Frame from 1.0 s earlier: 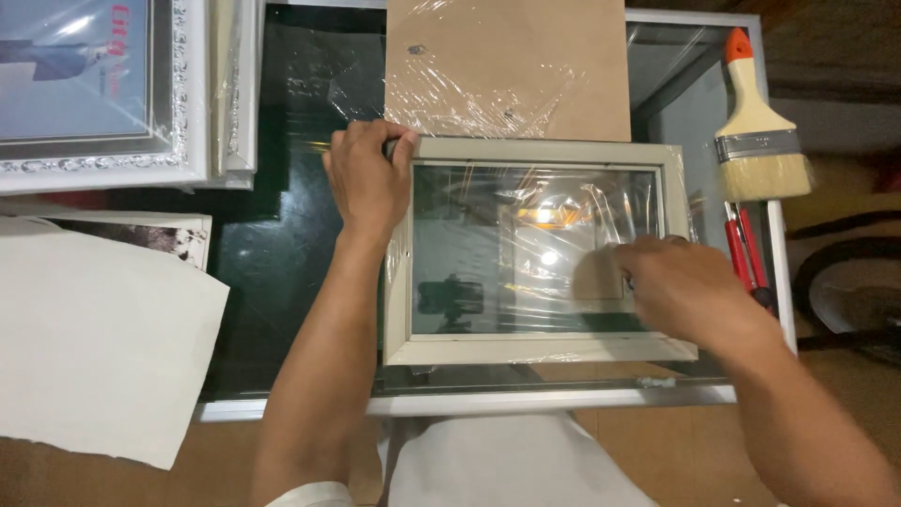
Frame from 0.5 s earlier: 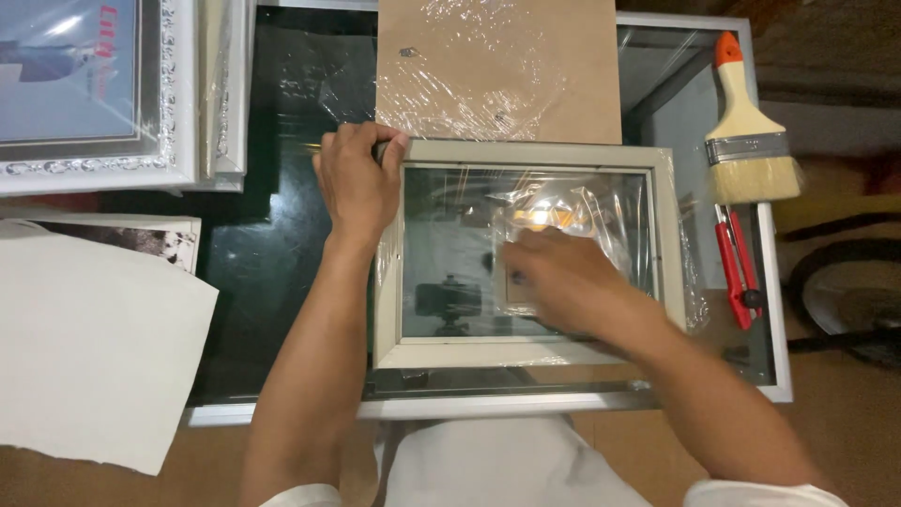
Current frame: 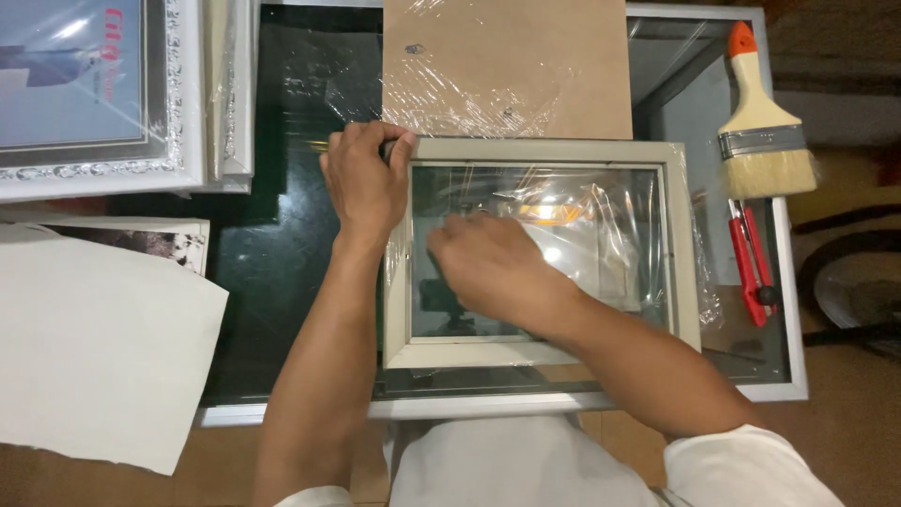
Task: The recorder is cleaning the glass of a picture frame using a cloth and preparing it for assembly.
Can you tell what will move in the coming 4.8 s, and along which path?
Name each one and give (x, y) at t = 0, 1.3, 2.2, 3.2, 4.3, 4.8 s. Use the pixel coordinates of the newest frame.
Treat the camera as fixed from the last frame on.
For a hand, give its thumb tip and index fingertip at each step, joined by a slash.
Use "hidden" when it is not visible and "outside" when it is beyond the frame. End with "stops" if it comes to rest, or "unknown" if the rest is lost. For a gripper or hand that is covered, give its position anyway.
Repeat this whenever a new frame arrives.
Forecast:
blue cloth: hidden hidden (625, 287) (720, 65) (704, 84) (704, 84)
wide paintbrush with orange-tipped handle: (757, 117) (757, 117) (757, 117) (757, 117) (757, 117) (844, 117)
left hand: (413, 140)/(405, 143) (413, 138)/(406, 141) (414, 140)/(407, 142) (404, 134)/(389, 122) (408, 151)/(402, 136) (404, 151)/(398, 136)
right hand: (471, 260)/(451, 252) (577, 208)/(563, 193) (624, 305)/(628, 283) (711, 69)/(724, 50) (753, 122)/(831, 76) (783, 123)/outside

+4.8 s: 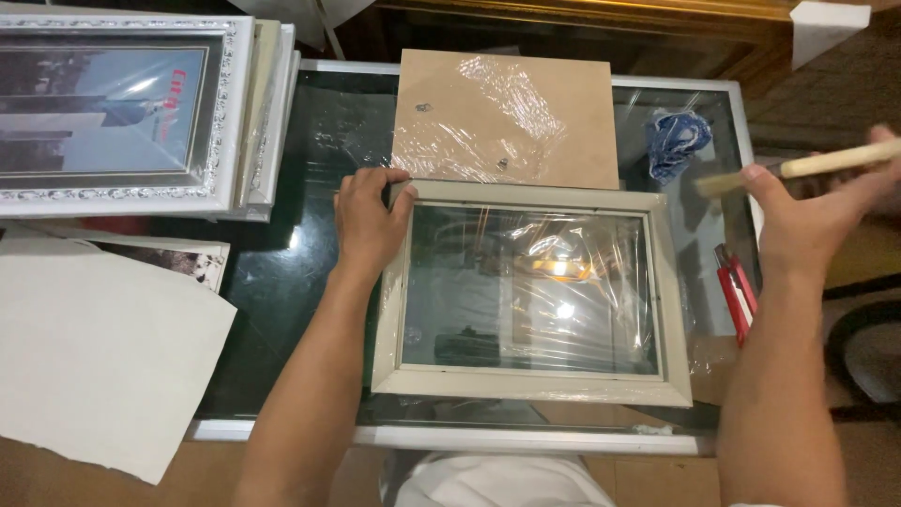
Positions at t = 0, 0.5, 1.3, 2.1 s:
wide paintbrush with orange-tipped handle: (800, 168) (619, 298) (558, 262) (490, 190)
right hand: (760, 177)/(879, 130) (617, 333)/(612, 295) (558, 288)/(550, 270) (481, 217)/(478, 194)

